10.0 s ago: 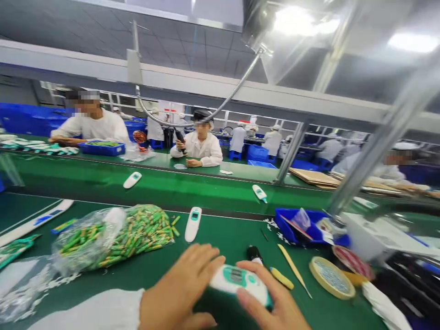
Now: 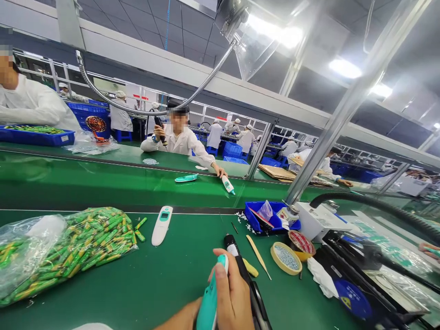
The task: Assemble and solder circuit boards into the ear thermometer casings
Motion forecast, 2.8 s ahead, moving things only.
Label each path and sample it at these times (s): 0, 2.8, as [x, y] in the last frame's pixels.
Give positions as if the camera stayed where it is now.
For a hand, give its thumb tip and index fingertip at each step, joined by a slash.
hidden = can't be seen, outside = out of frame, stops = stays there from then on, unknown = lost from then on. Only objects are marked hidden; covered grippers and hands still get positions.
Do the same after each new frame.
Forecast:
teal thermometer body with circuit board: [208, 303] [197, 321]
white thermometer front cover: [221, 284] [202, 240]
left hand: outside/[234, 310] [209, 301]/[213, 316]
right hand: [222, 265]/[216, 250] [264, 293]/[260, 285]

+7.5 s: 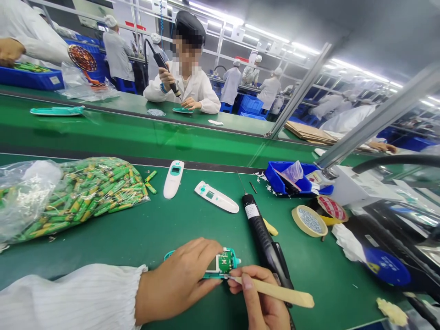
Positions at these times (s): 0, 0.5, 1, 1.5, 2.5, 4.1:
wooden-handled pick tool: [272, 290] [269, 287] [274, 278] [270, 258] [262, 257] [293, 227]
left hand: [216, 277]/[226, 260] [216, 277]/[225, 259] [216, 278]/[223, 258] [215, 278]/[223, 259] [214, 277]/[221, 265] [211, 285]/[211, 263]
right hand: [246, 273]/[241, 273] [242, 272]/[236, 272] [247, 266]/[240, 265] [247, 249]/[243, 245] [237, 247]/[236, 254] [294, 228]/[295, 222]

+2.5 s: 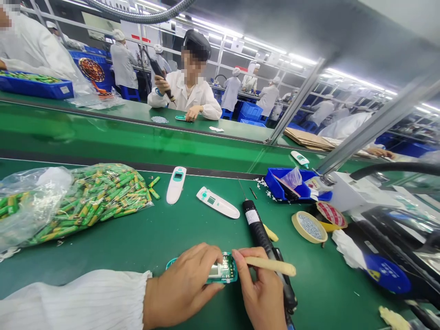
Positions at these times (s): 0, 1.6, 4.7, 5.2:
wooden-handled pick tool: [263, 263] [294, 233] [299, 235] [299, 235]
left hand: [216, 282]/[223, 270] [213, 289]/[213, 268] unknown
right hand: [238, 252]/[238, 259] [294, 234]/[295, 228] unknown

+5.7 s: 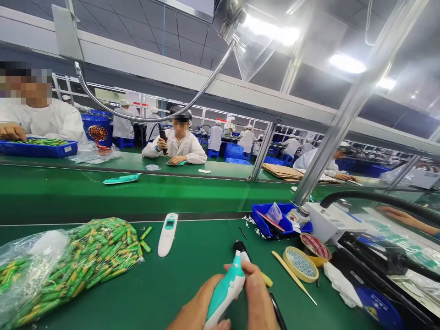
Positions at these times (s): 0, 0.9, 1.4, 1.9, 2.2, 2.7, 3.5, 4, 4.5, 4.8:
teal thermometer body with circuit board: [222, 291] [207, 281] [209, 285] [212, 289] [215, 292] [213, 294] [216, 293] [225, 301] [228, 302] [223, 298]
white thermometer front cover: [230, 296] [210, 288] [212, 292] [209, 287] [211, 292] [210, 291] [210, 288] [223, 300] [225, 301] [221, 297]
left hand: [229, 322]/[226, 275] [215, 312]/[217, 267] [211, 314]/[213, 268] [212, 281]/[224, 308] [211, 287]/[222, 314] [216, 311]/[217, 318] [222, 317]/[222, 299] outside/[218, 279] outside/[220, 282] [213, 327]/[220, 275]

